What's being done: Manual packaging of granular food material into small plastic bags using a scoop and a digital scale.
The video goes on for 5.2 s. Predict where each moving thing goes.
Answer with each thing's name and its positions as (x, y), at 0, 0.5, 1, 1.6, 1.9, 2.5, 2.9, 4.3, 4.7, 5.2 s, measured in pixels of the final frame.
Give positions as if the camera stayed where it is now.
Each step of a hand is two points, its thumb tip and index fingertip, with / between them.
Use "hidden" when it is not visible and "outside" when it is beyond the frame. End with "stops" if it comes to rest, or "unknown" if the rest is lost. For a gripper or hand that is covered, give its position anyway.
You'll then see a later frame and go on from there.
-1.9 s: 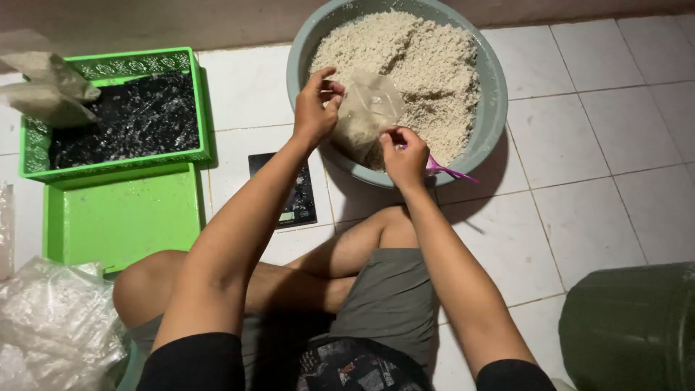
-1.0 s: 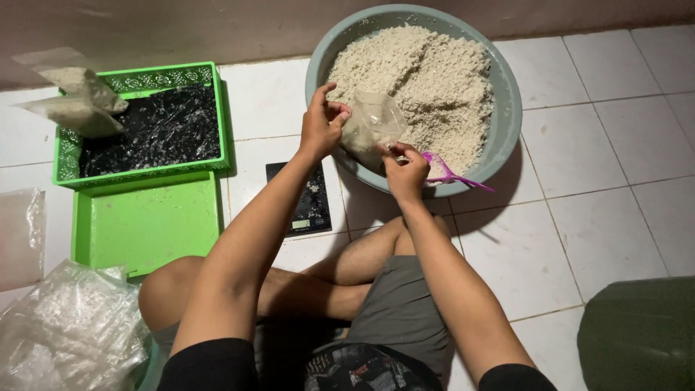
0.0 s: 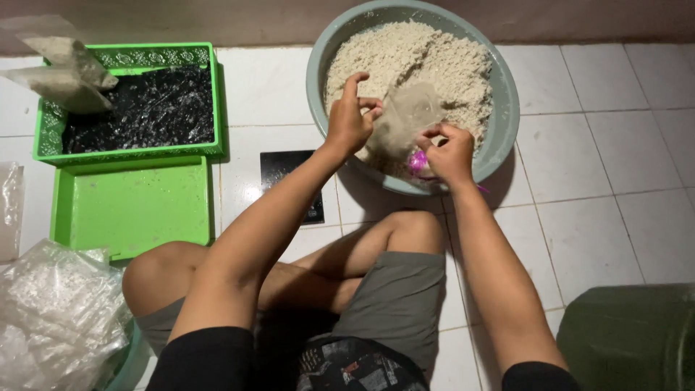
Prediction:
small clear plastic bag of granules: (404, 124) (390, 111) (283, 162) (283, 177) (283, 168) stops
pink plastic scoop: (427, 166) (427, 166) (427, 166) (427, 166) (427, 166) (427, 166) (431, 152) (438, 132) (439, 127) (429, 131)
left hand: (381, 111)/(367, 75) (356, 101)/(344, 70) (257, 166)/(233, 143) (255, 185)/(245, 164) (251, 190)/(239, 171) (260, 207)/(252, 193) (266, 198)/(247, 185) (267, 198)/(243, 180) (265, 199)/(243, 180) (265, 197)/(241, 168)
right hand: (418, 140)/(423, 134) (416, 134)/(422, 132) (311, 171)/(313, 166) (310, 190)/(313, 181) (314, 206)/(316, 190) (314, 201)/(318, 186) (436, 158)/(449, 153) (450, 146)/(448, 150) (451, 146)/(449, 144) (439, 148)/(442, 147)

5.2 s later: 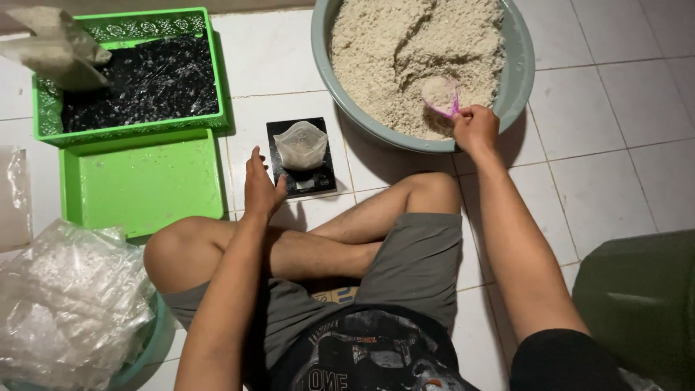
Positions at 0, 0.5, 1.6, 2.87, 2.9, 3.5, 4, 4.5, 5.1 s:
pink plastic scoop: (445, 100) (450, 98) (321, 117) (416, 82) (429, 85) (441, 101) (456, 98) (455, 98) (444, 103)
left hand: (282, 178)/(256, 149) (276, 167)/(249, 139) (295, 178)/(287, 141) (277, 164)/(246, 141) (272, 162)/(238, 141) (258, 164)/(229, 152) (257, 166)/(229, 154) (265, 165)/(239, 148) (284, 162)/(273, 138)
right hand: (457, 118)/(459, 116) (461, 118)/(464, 115) (351, 129)/(344, 120) (433, 110)/(436, 100) (446, 110)/(451, 101) (450, 110)/(448, 112) (469, 110)/(467, 110) (466, 112)/(467, 110) (457, 117)/(459, 114)

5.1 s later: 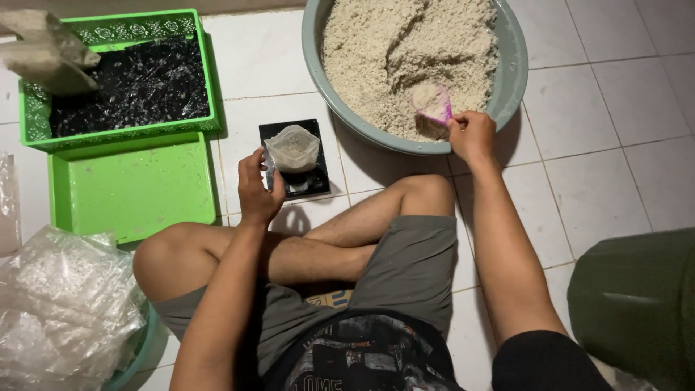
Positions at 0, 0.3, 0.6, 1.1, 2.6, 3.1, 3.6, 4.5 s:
pink plastic scoop: (437, 106) (428, 99) (370, 111) (310, 127) (438, 101) (441, 94) (444, 98) (353, 108)
left hand: (274, 171)/(261, 146) (278, 173)/(271, 147) (285, 177)/(280, 149) (284, 180)/(282, 150) (251, 175)/(226, 156) (251, 176)/(231, 155) (265, 175)/(251, 151) (279, 176)/(270, 146)
right hand: (450, 121)/(452, 118) (443, 118)/(446, 114) (393, 131)/(395, 122) (337, 137)/(335, 132) (452, 116)/(448, 117) (454, 114)/(454, 111) (454, 116)/(456, 113) (378, 127)/(378, 116)

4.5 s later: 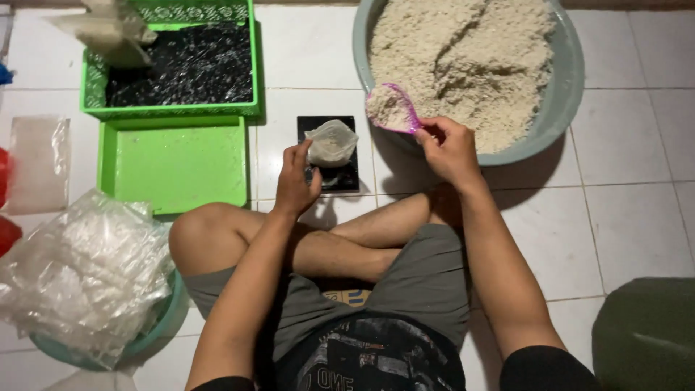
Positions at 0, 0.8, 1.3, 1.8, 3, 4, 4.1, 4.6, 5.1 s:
pink plastic scoop: (397, 112) (347, 129) (487, 90) (461, 134) (479, 119) (405, 113) (385, 120) (353, 123) (385, 108)
left hand: (314, 170)/(310, 139) (314, 171)/(313, 141) (296, 161)/(272, 138) (291, 164)/(272, 141) (293, 164)/(275, 141) (324, 166)/(307, 131) (324, 167)/(316, 136) (325, 170)/(323, 141) (324, 171)/(319, 141)
right hand: (420, 133)/(421, 123) (370, 131)/(369, 134) (501, 118)/(505, 110) (478, 143)/(483, 144) (491, 140)/(492, 136) (427, 137)/(429, 127) (410, 142)/(409, 130) (378, 134)/(377, 130) (412, 130)/(408, 121)

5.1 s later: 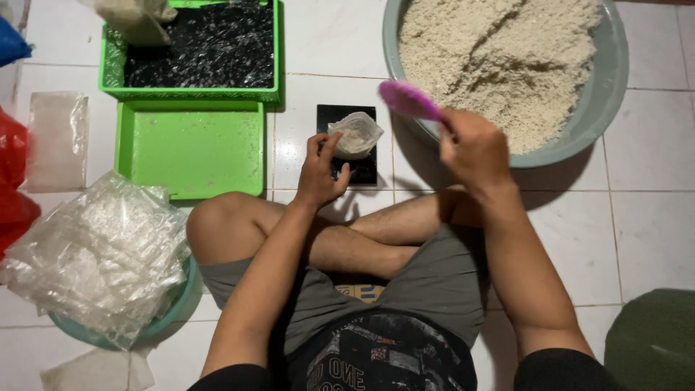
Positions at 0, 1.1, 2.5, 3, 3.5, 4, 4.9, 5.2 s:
pink plastic scoop: (414, 103) (499, 120) (500, 119) (416, 109) (370, 115) (463, 88) (499, 118) (517, 117)
left hand: (344, 165)/(341, 134) (313, 156)/(294, 132) (319, 157)/(314, 140) (327, 164)/(320, 136) (329, 167)/(324, 135) (329, 165)/(322, 136) (323, 165)/(313, 140) (323, 164)/(314, 139)
right hand: (441, 128)/(438, 118) (512, 139)/(512, 134) (513, 143)/(514, 137) (437, 135)/(440, 124) (396, 121)/(396, 123) (483, 119)/(487, 106) (514, 134)/(514, 133) (529, 135)/(529, 133)

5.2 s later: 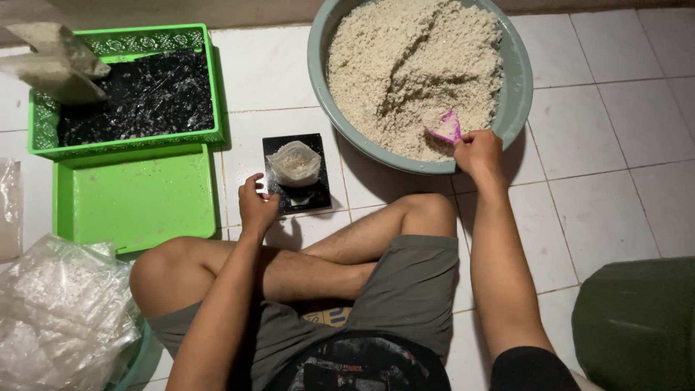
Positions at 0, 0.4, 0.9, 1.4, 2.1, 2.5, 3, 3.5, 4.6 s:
pink plastic scoop: (446, 129) (433, 128) (404, 120) (430, 129) (385, 123) (320, 139) (309, 145) (307, 148) (461, 110)
right hand: (460, 144)/(460, 142) (448, 144)/(448, 138) (422, 143)/(424, 134) (445, 147)/(447, 142) (408, 147)/(410, 136) (346, 155)/(345, 145) (337, 152)/(334, 151) (336, 152)/(333, 149) (486, 134)/(482, 125)

